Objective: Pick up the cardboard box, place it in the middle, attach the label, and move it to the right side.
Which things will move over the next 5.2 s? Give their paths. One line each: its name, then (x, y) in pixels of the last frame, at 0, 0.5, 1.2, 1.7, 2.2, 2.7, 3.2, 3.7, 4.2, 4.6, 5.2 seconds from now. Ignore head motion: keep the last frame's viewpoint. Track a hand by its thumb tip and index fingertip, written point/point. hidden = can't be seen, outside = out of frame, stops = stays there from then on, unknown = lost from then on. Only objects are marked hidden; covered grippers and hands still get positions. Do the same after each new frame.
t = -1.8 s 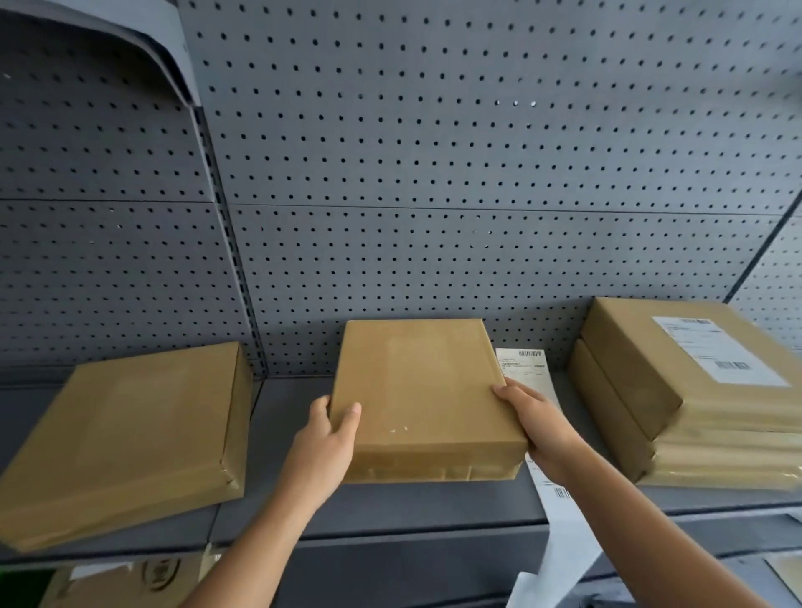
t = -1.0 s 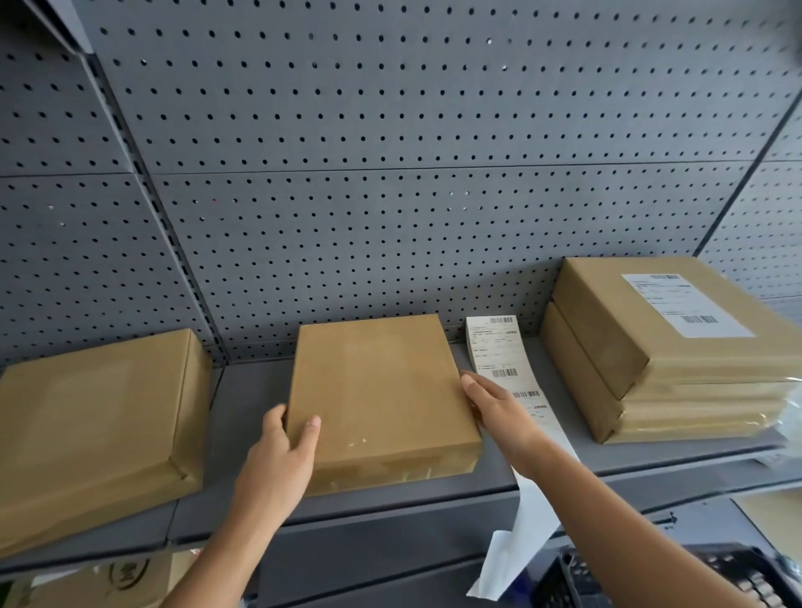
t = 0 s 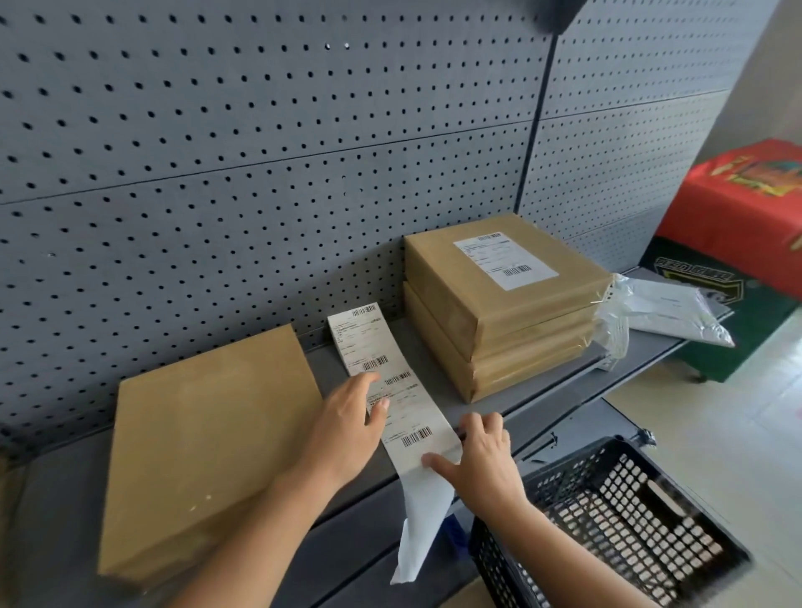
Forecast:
strip of shipping labels on backing paper: (411, 432) (411, 422) (395, 427) (403, 426) (390, 432) (389, 443) (393, 439) (393, 439) (360, 452) (383, 449) (378, 439)
white barcode shipping label: (405, 411) (404, 401) (376, 374) (385, 377) (381, 387) (380, 405) (382, 403) (382, 405) (370, 404) (385, 404) (396, 371)
left hand: (384, 395)/(378, 370) (379, 388)/(380, 380) (347, 363)/(336, 340) (358, 379)/(340, 338) (326, 353)/(335, 341) (340, 363)/(345, 345) (326, 359)/(346, 345) (337, 359)/(348, 346) (354, 348)/(365, 350) (369, 360)/(376, 350) (369, 344)/(385, 347)
right hand: (424, 454)/(455, 431) (446, 414)/(442, 406) (420, 414)/(412, 414) (400, 344)/(398, 316) (395, 360)/(395, 325) (359, 363)/(352, 354) (361, 364)/(348, 355) (355, 364)/(351, 362) (380, 351)/(377, 354) (389, 351)/(385, 353) (403, 322)/(390, 306)

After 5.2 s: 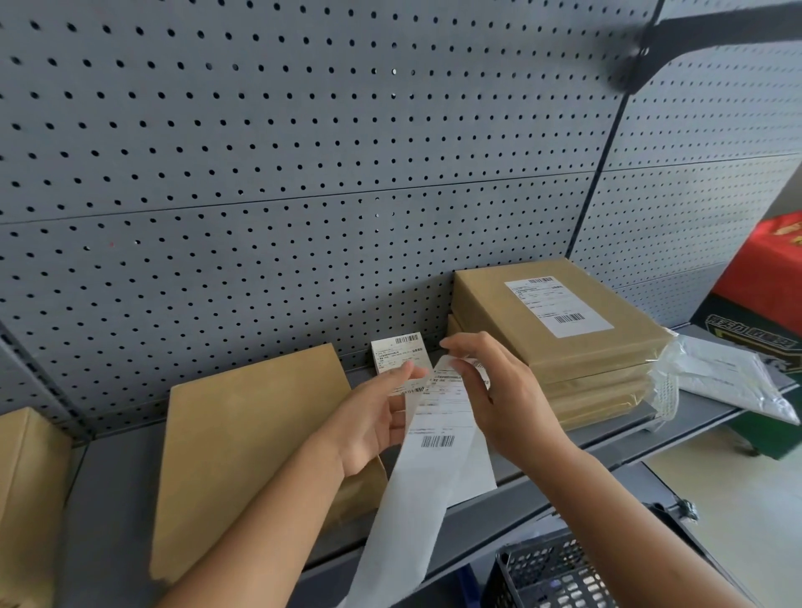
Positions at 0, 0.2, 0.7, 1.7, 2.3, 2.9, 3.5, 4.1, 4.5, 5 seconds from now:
strip of shipping labels on backing paper: (426, 476) (435, 475) (453, 465) (436, 433) stops
white barcode shipping label: (444, 407) (446, 400) (470, 357) (290, 390) (245, 416) (263, 427) (270, 435) stops
left hand: (419, 376)/(433, 380) (436, 399)/(439, 386) (426, 408)/(444, 404) (278, 370)/(282, 366) (202, 404)/(211, 399) (227, 420)/(231, 410) (233, 428)/(218, 416) (248, 413)/(248, 378) (230, 417)/(226, 382) (243, 447)/(245, 401)
right hand: (458, 360)/(448, 343) (459, 350)/(446, 333) (498, 295)/(484, 277) (301, 324)/(273, 302) (276, 394)/(269, 404) (292, 401)/(293, 405) (296, 408)/(305, 400) (260, 418)/(253, 389) (288, 405)/(294, 373) (238, 451)/(247, 409)

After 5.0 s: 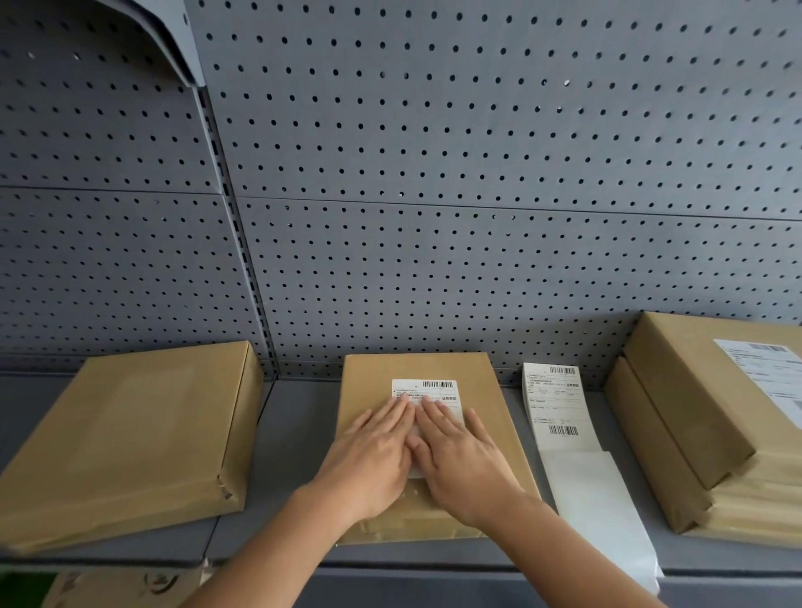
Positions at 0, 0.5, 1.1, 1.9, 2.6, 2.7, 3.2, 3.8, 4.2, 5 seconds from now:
brown cardboard box with white specks: (426, 445) (426, 445) (426, 445) (429, 443) (569, 361) (643, 348) outside (801, 361) (799, 353) (799, 353)
white barcode shipping label: (426, 426) (426, 426) (426, 426) (429, 426) (578, 338) (660, 320) outside outside outside outside
left hand: (411, 432)/(414, 389) (394, 435)/(388, 391) (406, 506)/(404, 432) (355, 466)/(355, 453) (491, 372)/(508, 371) (560, 357)/(577, 359) outside outside/(782, 365) (681, 314)/(634, 285) (139, 355)/(121, 343)
right hand: (417, 437)/(415, 397) (459, 442)/(463, 398) (448, 510)/(468, 469) (507, 476)/(508, 460) (730, 405)/(737, 381) outside outside outside outside (367, 317)/(371, 299)

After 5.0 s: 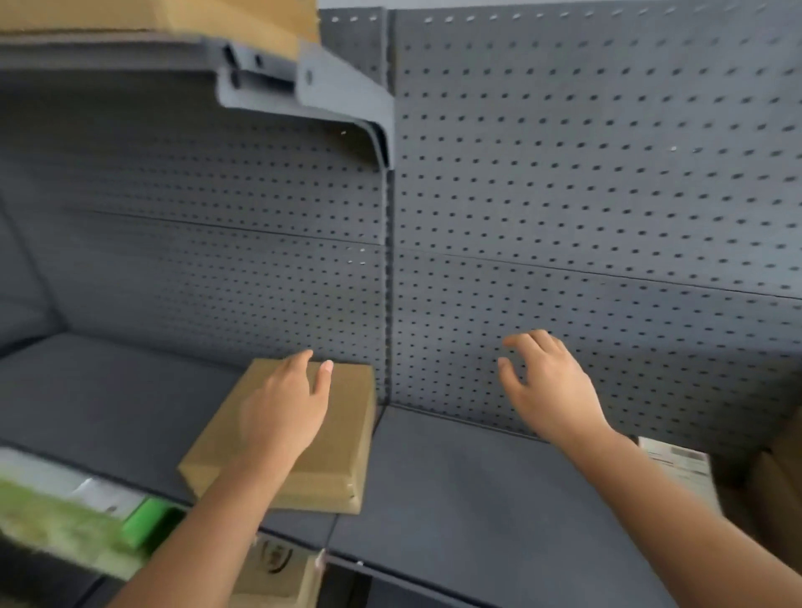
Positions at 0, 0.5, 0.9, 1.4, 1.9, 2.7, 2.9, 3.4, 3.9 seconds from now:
brown cardboard box with pale patch: (294, 432) (294, 432) (304, 437) (378, 435) (523, 468) (520, 487) (522, 489) (518, 482) (518, 482)
strip of shipping labels on backing paper: (683, 476) (683, 476) (683, 476) (683, 476) (683, 476) (683, 476) (683, 476) (683, 476) (673, 607)
left hand: (321, 361)/(302, 350) (217, 423)/(199, 422) (218, 426)/(221, 437) (296, 420)/(295, 439) (454, 440)/(442, 465) (458, 465)/(442, 483) (457, 463)/(435, 466) (663, 499)/(654, 472) (717, 539)/(730, 541)
right hand: (497, 360)/(500, 345) (361, 407)/(377, 387) (345, 423)/(350, 423) (443, 436)/(438, 432) (619, 493)/(607, 485) (605, 502)/(599, 493) (622, 504)/(617, 494) (741, 593)/(769, 568) (746, 597)/(754, 562)

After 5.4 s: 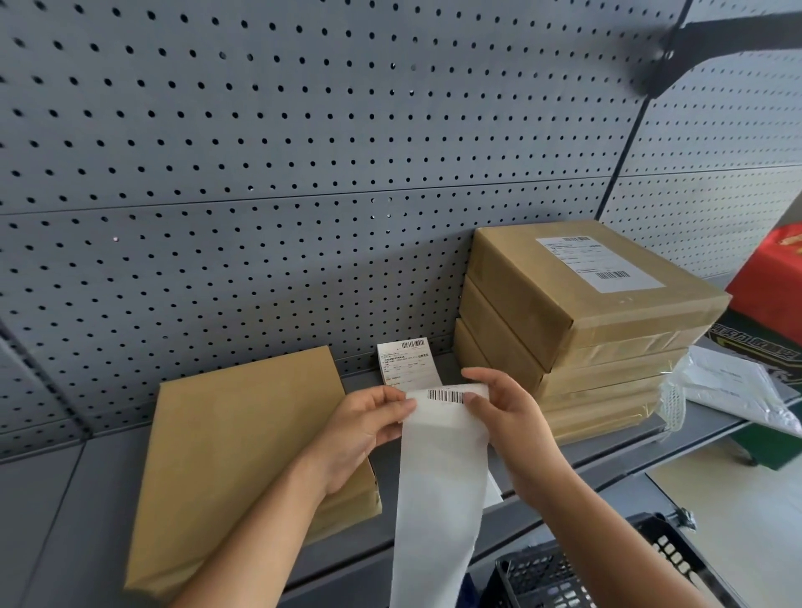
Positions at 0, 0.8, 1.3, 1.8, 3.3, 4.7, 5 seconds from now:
strip of shipping labels on backing paper: (441, 470) (440, 491) (440, 493) (449, 494) (432, 465) (431, 427) (431, 427)
white barcode shipping label: (441, 394) (438, 430) (429, 439) (436, 444) (487, 364) (278, 409) (253, 423)
left hand: (409, 394)/(419, 401) (412, 402)/(424, 394) (400, 385)/(425, 392) (406, 390)/(418, 392) (431, 425)/(427, 436) (217, 398)/(237, 404) (197, 418)/(213, 418)
right hand: (466, 399)/(462, 375) (457, 402)/(449, 378) (419, 397)/(410, 388) (427, 399)/(417, 396) (565, 335)/(543, 330) (310, 357)/(314, 334) (289, 399)/(283, 414)

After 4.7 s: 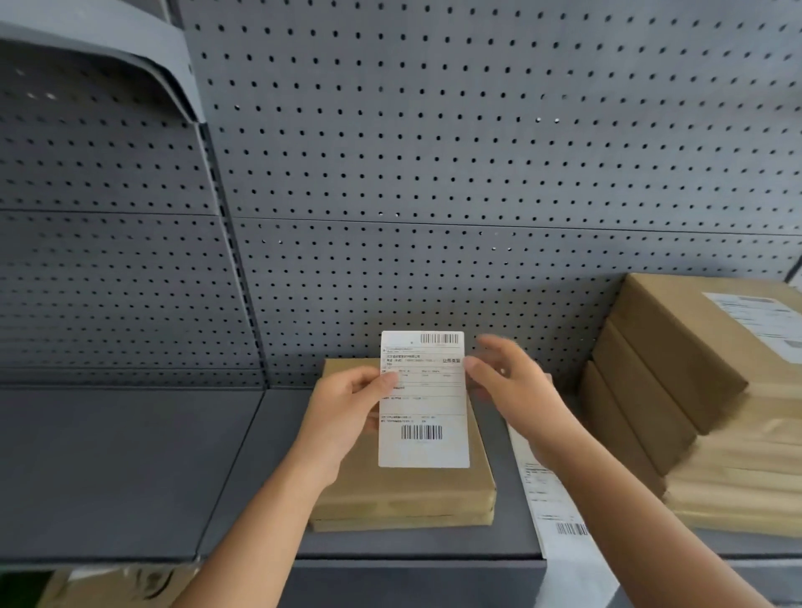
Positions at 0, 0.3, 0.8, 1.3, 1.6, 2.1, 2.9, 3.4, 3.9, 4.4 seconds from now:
white barcode shipping label: (424, 399) (398, 406) (396, 411) (395, 416) stops
left hand: (391, 374)/(402, 383) (368, 388)/(378, 391) (368, 394)/(374, 404) (369, 401)/(370, 396) (370, 405)/(356, 390) (383, 399)/(384, 369) (379, 418)/(381, 382) (355, 427)/(347, 391) (371, 478)/(368, 428) (318, 473)/(314, 474)
right hand: (465, 359)/(466, 342) (436, 392)/(427, 403) (429, 396)/(427, 405) (429, 404)/(429, 411) (430, 408)/(434, 407) (392, 401)/(389, 377) (387, 416)/(386, 388) (422, 430)/(437, 398) (398, 489)/(410, 450) (467, 476)/(481, 439)

